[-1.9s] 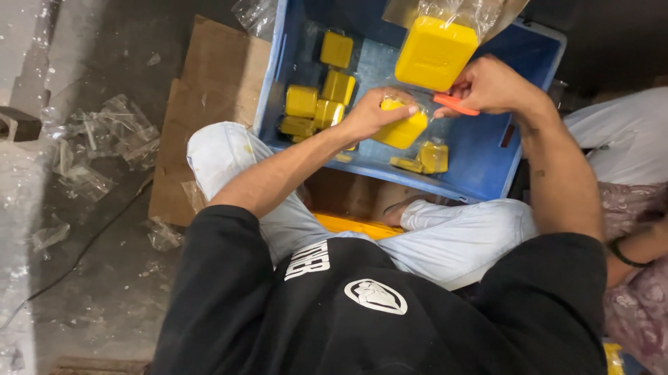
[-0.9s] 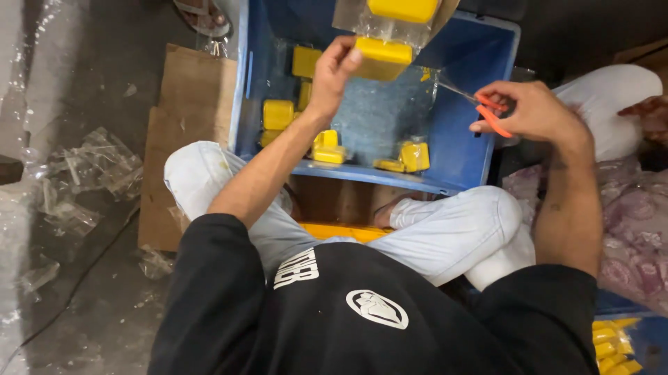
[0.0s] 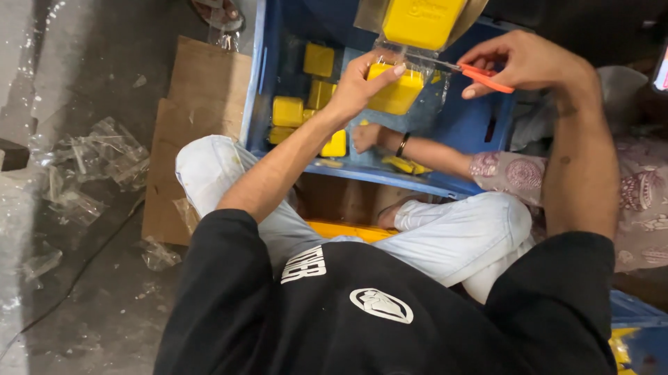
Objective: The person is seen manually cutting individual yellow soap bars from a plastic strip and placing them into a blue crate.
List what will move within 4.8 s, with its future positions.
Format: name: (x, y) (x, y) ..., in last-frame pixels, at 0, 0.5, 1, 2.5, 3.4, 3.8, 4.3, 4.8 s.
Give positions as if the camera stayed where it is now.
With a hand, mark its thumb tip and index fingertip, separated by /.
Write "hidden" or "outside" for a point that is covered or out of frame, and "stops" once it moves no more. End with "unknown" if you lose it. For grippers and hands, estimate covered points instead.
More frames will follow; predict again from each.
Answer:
orange-handled scissors: (468, 71) (459, 76) (454, 79) (502, 108) (496, 78) (488, 71) (475, 73) (457, 70)
wrapped yellow soap bar: (395, 90) (395, 95) (394, 104) (411, 94) hidden hidden hidden hidden
wrapped yellow soap bar: (423, 20) (423, 20) (423, 20) (403, 49) (395, 73) (397, 83) (389, 89) (384, 92)
left hand: (400, 70)/(402, 64) (401, 76)/(405, 71) (403, 85)/(406, 81) (391, 48)/(397, 36) (403, 61)/(406, 42) (405, 70)/(406, 57) (401, 79)/(403, 66) (401, 82)/(403, 68)
right hand: (469, 100)/(464, 69) (458, 102)/(453, 79) (451, 100)/(454, 80) (492, 132)/(502, 102) (495, 102)/(486, 88) (483, 100)/(480, 79) (474, 99)/(470, 84) (458, 99)/(460, 73)

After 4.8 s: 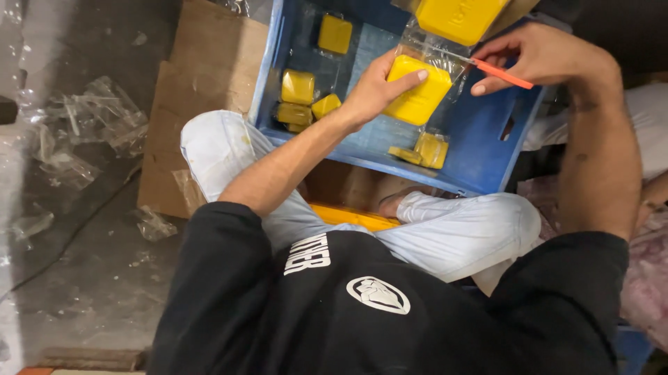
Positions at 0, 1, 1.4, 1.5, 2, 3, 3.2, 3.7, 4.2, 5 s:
orange-handled scissors: (480, 66) (461, 75) (471, 106) (470, 113) (488, 114) (488, 108) (484, 110) (484, 106) (496, 78) (476, 70)
wrapped yellow soap bar: (416, 91) (411, 101) (384, 104) (360, 124) hidden hidden hidden hidden hidden hidden
wrapped yellow soap bar: (459, 17) (459, 17) (459, 17) (459, 17) (459, 17) (459, 17) (459, 17) (459, 17) (412, 67) (395, 76)
left hand: (423, 74)/(426, 59) (418, 90)/(421, 74) (388, 112)/(384, 97) (380, 111)/(377, 99) (360, 113)/(358, 100) (328, 129)/(325, 119) (336, 129)/(324, 119) (388, 52)/(386, 1) (406, 59)/(415, 42) (407, 70)/(411, 56)
right hand: (478, 96)/(482, 68) (457, 99)/(457, 84) (463, 126)/(471, 98) (463, 134)/(471, 108) (475, 134)/(490, 115) (473, 129)/(492, 104) (470, 132)/(488, 104) (475, 129)/(488, 99) (489, 109)/(492, 77) (473, 98)/(473, 70)

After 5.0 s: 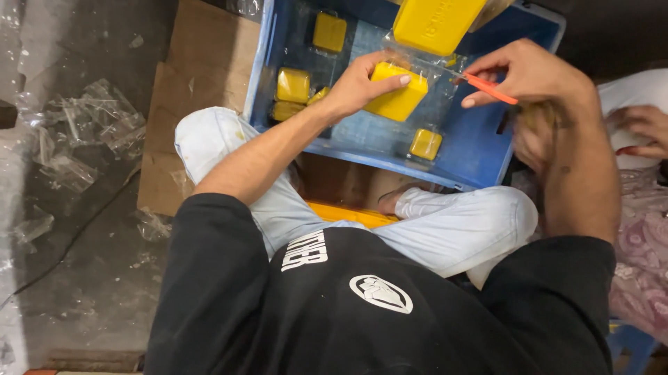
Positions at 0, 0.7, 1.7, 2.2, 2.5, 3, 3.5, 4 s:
orange-handled scissors: (472, 80) (445, 83) (478, 108) (500, 103) (502, 95) (488, 65) (481, 71) (460, 72)
wrapped yellow soap bar: (396, 92) (389, 106) (327, 116) (324, 123) (324, 123) (324, 123) (324, 123) hidden
wrapped yellow soap bar: (436, 23) (436, 23) (436, 23) (436, 23) (412, 61) (401, 72) (397, 76) (399, 89)
left hand: (406, 81)/(409, 67) (403, 95)/(406, 84) (323, 116)/(323, 108) (363, 51)/(379, 17) (406, 65)/(408, 37) (412, 65)/(412, 56) (410, 70)/(411, 60) (411, 80)/(413, 71)
right hand: (469, 107)/(469, 80) (441, 109)/(439, 81) (465, 132)/(478, 102) (487, 127)/(493, 99) (489, 123)/(491, 90) (480, 96)/(476, 67) (475, 99)/(475, 67) (456, 98)/(461, 61)

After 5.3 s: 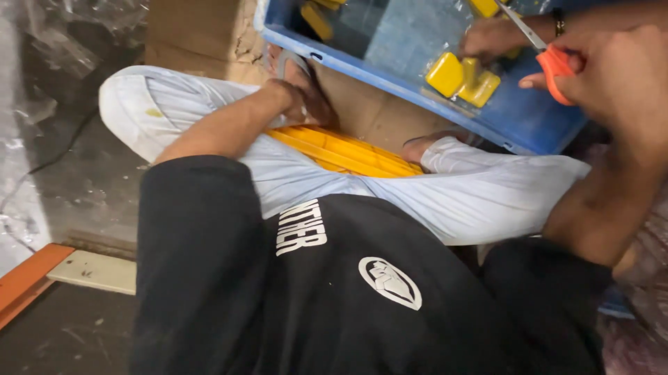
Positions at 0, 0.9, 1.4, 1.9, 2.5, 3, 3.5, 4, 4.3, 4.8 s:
orange-handled scissors: (550, 60) (532, 27) (532, 35) outside outside outside outside (575, 5) (564, 48) (631, 43)
wrapped yellow soap bar: hidden hidden hidden outside outside outside (502, 7) (447, 37) (421, 43) (379, 54)
yellow plastic seat: (344, 153) (338, 149) (340, 155) (381, 165) stops
left hand: (302, 118)/(296, 104) (317, 135)/(306, 129) (315, 143)/(313, 132) outside outside outside outside (476, 23)/(475, 13) (405, 21)/(404, 22) outside
right hand: (543, 73)/(560, 56) (509, 54)/(564, 35) (507, 61)/(539, 30) (583, 29)/outside (595, 35)/outside (586, 35)/outside (565, 24)/outside (545, 33)/outside (542, 76)/(569, 30) (596, 81)/(624, 23)

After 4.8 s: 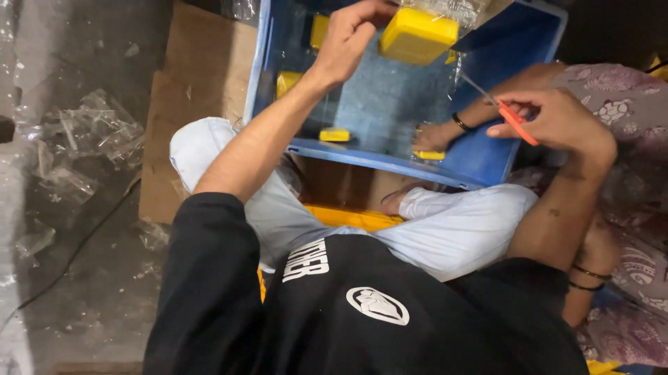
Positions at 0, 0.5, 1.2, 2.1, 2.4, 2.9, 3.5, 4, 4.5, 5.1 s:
orange-handled scissors: (505, 111) (502, 110) (497, 65) (475, 60) (473, 67) (485, 94) (515, 78) (514, 77) (502, 50) (485, 45)
wrapped yellow soap bar: (417, 36) (420, 40) (406, 70) (408, 79) (393, 104) (379, 143) stops
wrapped yellow soap bar: hidden hidden (449, 10) (449, 10) (449, 10) (449, 10) (396, 28) (405, 53) (401, 68) (393, 77)
left hand: (370, 27)/(394, 10) (408, 56)/(408, 14) (419, 52)/(421, 42) (424, 63)/(426, 56) (415, 92)/(412, 89) (386, 118)/(386, 114) (359, 18)/(377, 8) (405, 44)/(404, 23) (403, 55)/(403, 34) (400, 66)/(402, 44)
right hand: (493, 137)/(497, 100) (491, 133)/(492, 106) (490, 99)/(483, 65) (469, 91)/(473, 58) (462, 86)/(473, 56) (466, 113)/(478, 86) (504, 107)/(504, 72) (501, 108)/(503, 75) (496, 84)/(491, 53) (482, 81)/(474, 51)

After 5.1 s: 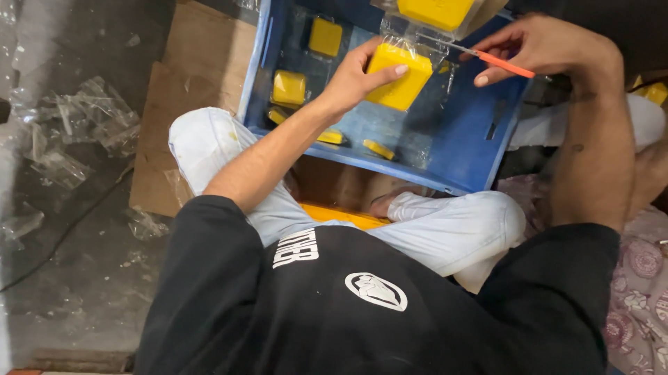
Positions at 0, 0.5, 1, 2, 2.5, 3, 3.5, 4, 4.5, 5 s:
orange-handled scissors: (481, 55) (460, 58) (456, 56) (481, 120) (471, 125) (471, 126) (476, 112) (479, 60) (474, 51) (454, 47)
wrapped yellow soap bar: (398, 77) (391, 84) (381, 92) (394, 99) (394, 99) hidden hidden hidden hidden hidden
wrapped yellow soap bar: (435, 9) (435, 9) (435, 9) (435, 9) (417, 36) (410, 50) (405, 59) (398, 68) (386, 69) (378, 74)
left hand: (402, 70)/(404, 51) (402, 77)/(402, 56) (396, 88)/(397, 73) (368, 69)/(376, 57) (373, 49)/(388, 19) (399, 53)/(400, 24) (397, 55)/(397, 34) (396, 68)/(397, 44) (397, 73)/(399, 51) (397, 77)/(399, 57)
right hand: (479, 88)/(471, 61) (460, 86)/(463, 52) (448, 81)/(458, 67) (464, 136)/(476, 123) (455, 141)/(465, 128) (457, 146)/(460, 128) (464, 133)/(466, 113) (475, 89)/(470, 64) (475, 82)/(470, 52) (454, 77)/(447, 43)

